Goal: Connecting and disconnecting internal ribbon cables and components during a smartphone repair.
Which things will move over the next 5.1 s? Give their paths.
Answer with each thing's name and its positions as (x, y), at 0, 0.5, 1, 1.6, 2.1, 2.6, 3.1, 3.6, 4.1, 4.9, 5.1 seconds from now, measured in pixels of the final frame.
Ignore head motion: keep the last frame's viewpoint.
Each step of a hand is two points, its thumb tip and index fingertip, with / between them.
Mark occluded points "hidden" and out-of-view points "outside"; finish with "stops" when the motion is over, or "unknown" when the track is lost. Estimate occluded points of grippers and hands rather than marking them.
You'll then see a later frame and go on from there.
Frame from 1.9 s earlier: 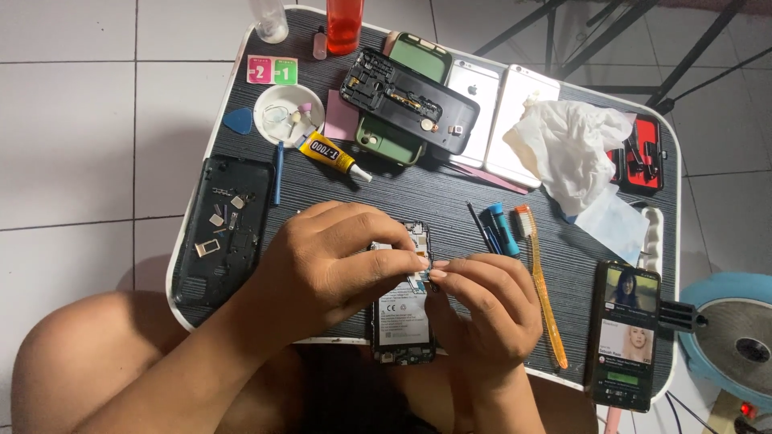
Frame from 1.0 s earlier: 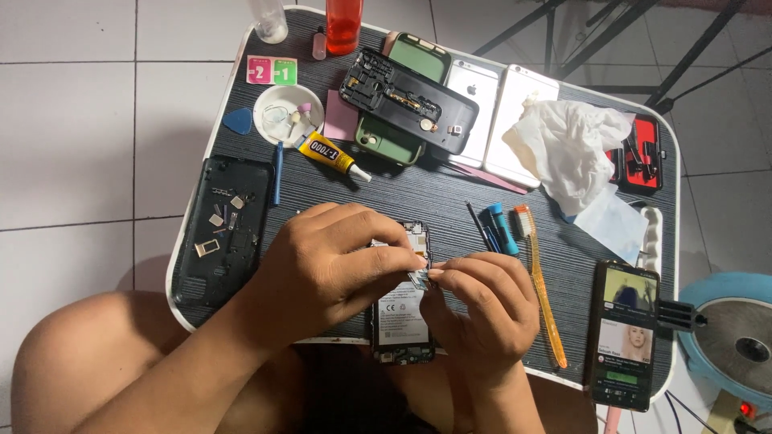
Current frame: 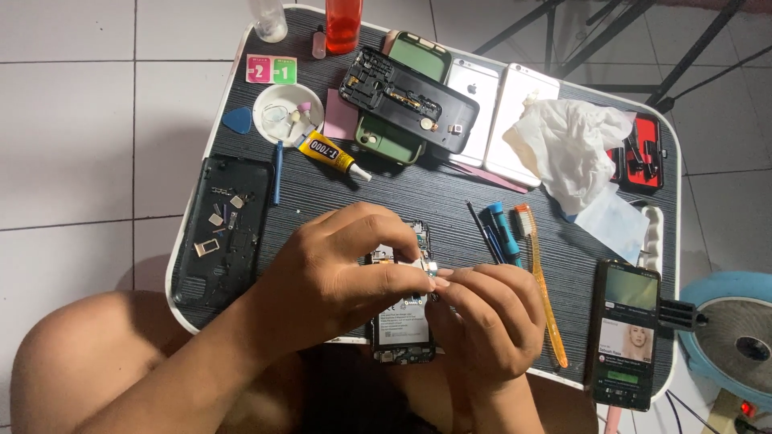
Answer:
phone motherboard with metal shields: (410, 265) (417, 279) (419, 283) (441, 297) (421, 288) (404, 244) (409, 253) stops
left hand: (420, 286)/(425, 283) (426, 295)/(430, 292) (427, 293)/(433, 288) (439, 350)/(426, 240) (420, 324)/(443, 248) (414, 277)/(405, 217) (424, 285)/(416, 228) (421, 286)/(412, 231) (425, 289)/(415, 233) (427, 285)/(408, 229) (427, 286)/(408, 232)
right hand: (427, 283)/(438, 283) (434, 289)/(446, 299) (444, 284)/(453, 293) (463, 305)/(482, 315) (445, 321)/(452, 321) (439, 306)/(455, 264) (437, 293)/(445, 278) stops

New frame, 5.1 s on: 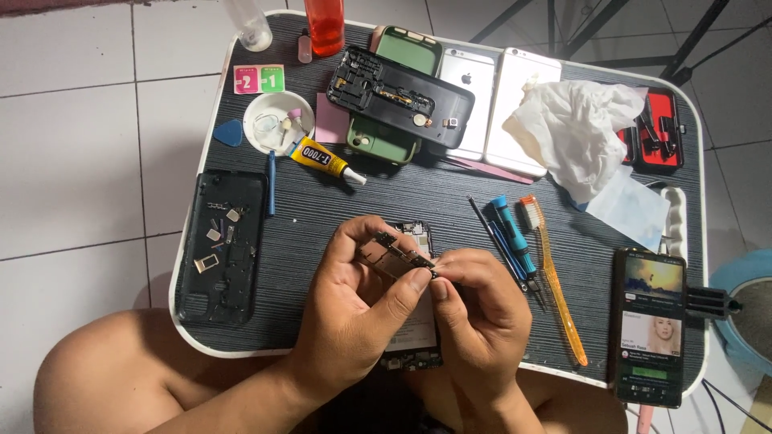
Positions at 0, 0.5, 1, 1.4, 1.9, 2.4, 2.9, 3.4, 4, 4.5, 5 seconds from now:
phone motherboard with metal shields: (397, 256) (397, 255) (399, 257) (408, 253) (396, 253) (406, 246) (415, 249) (417, 249) (421, 246) (420, 247) (398, 243)
left hand: (417, 288)/(394, 231) (417, 288)/(396, 228) (420, 287)/(409, 221) (425, 287)/(413, 206) (420, 279)/(391, 195) (417, 277)/(410, 215) (417, 276)/(421, 212) (419, 275)/(422, 216) (409, 281)/(421, 207) (413, 280)/(416, 208) (384, 251)/(395, 208)
right hand: (432, 288)/(434, 278) (433, 290)/(434, 276) (436, 288)/(436, 278) (443, 287)/(443, 278) (437, 280)/(436, 267) (436, 272)/(437, 263) (434, 288)/(431, 273) (430, 285)/(426, 274) (435, 278)/(431, 271) (435, 277)/(434, 271) (426, 275)/(418, 267)

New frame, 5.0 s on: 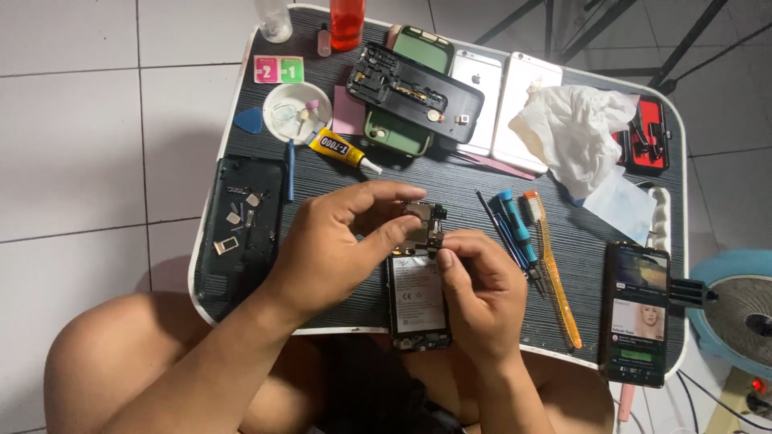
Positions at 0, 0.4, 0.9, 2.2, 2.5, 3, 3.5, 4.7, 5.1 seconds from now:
phone motherboard with metal shields: (421, 227) (413, 214) (456, 249) (420, 231) (420, 229) (418, 232) (419, 232) (427, 291) (453, 358)
left hand: (411, 232)/(422, 193) (397, 218)/(388, 207) (431, 247)/(424, 226) (322, 160)/(327, 139) (324, 163)/(328, 141) (324, 162)/(330, 144) (325, 165)/(331, 149) (337, 183)/(429, 214) (337, 192)/(424, 217)
right hand: (443, 258)/(436, 250) (453, 250)/(463, 214) (425, 273)/(443, 228) (426, 257)/(423, 218) (427, 254)/(426, 214) (426, 259)/(423, 217) (425, 260)/(423, 214) (428, 310)/(440, 263) (460, 370)/(476, 336)

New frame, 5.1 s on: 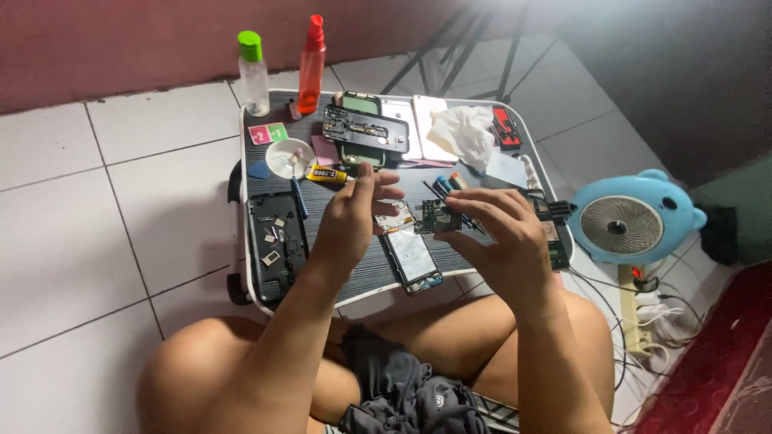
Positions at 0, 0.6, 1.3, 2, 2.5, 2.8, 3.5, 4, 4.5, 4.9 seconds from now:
phone motherboard with metal shields: (437, 218) (460, 200) (451, 191) (418, 193) (416, 198) (404, 200) (411, 200) stops
left hand: (363, 163)/(399, 180) (446, 208)/(449, 194) (441, 197)/(434, 168) (422, 189)/(418, 194) (416, 190)/(410, 190) (400, 190)/(399, 191) (414, 197)/(410, 180) (416, 195)/(417, 185) stops
right hand: (441, 230)/(443, 197) (473, 210)/(448, 207) (457, 205)/(478, 185) (427, 201)/(442, 196) (425, 207)/(435, 193) (436, 211)/(441, 203) (427, 216)/(430, 206) stops

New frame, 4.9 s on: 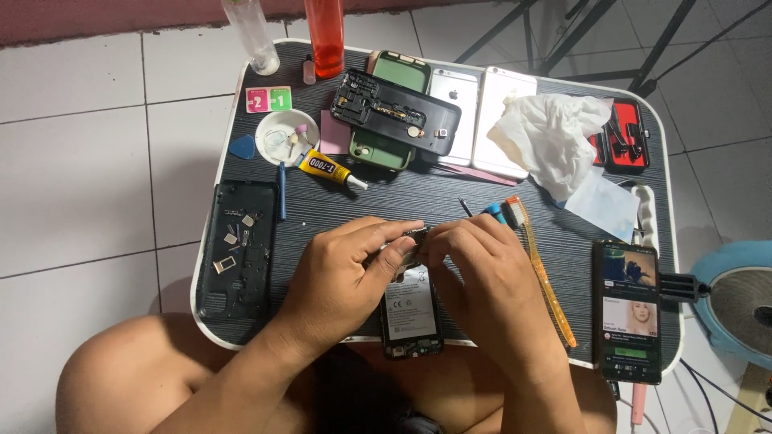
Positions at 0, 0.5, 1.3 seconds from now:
phone motherboard with metal shields: (410, 245) (408, 245) (376, 211)
left hand: (406, 248)/(417, 228) (403, 241)/(414, 223) (354, 215)/(356, 207)
right hand: (432, 268)/(430, 260) (429, 266)/(430, 249) (471, 259)/(470, 243)

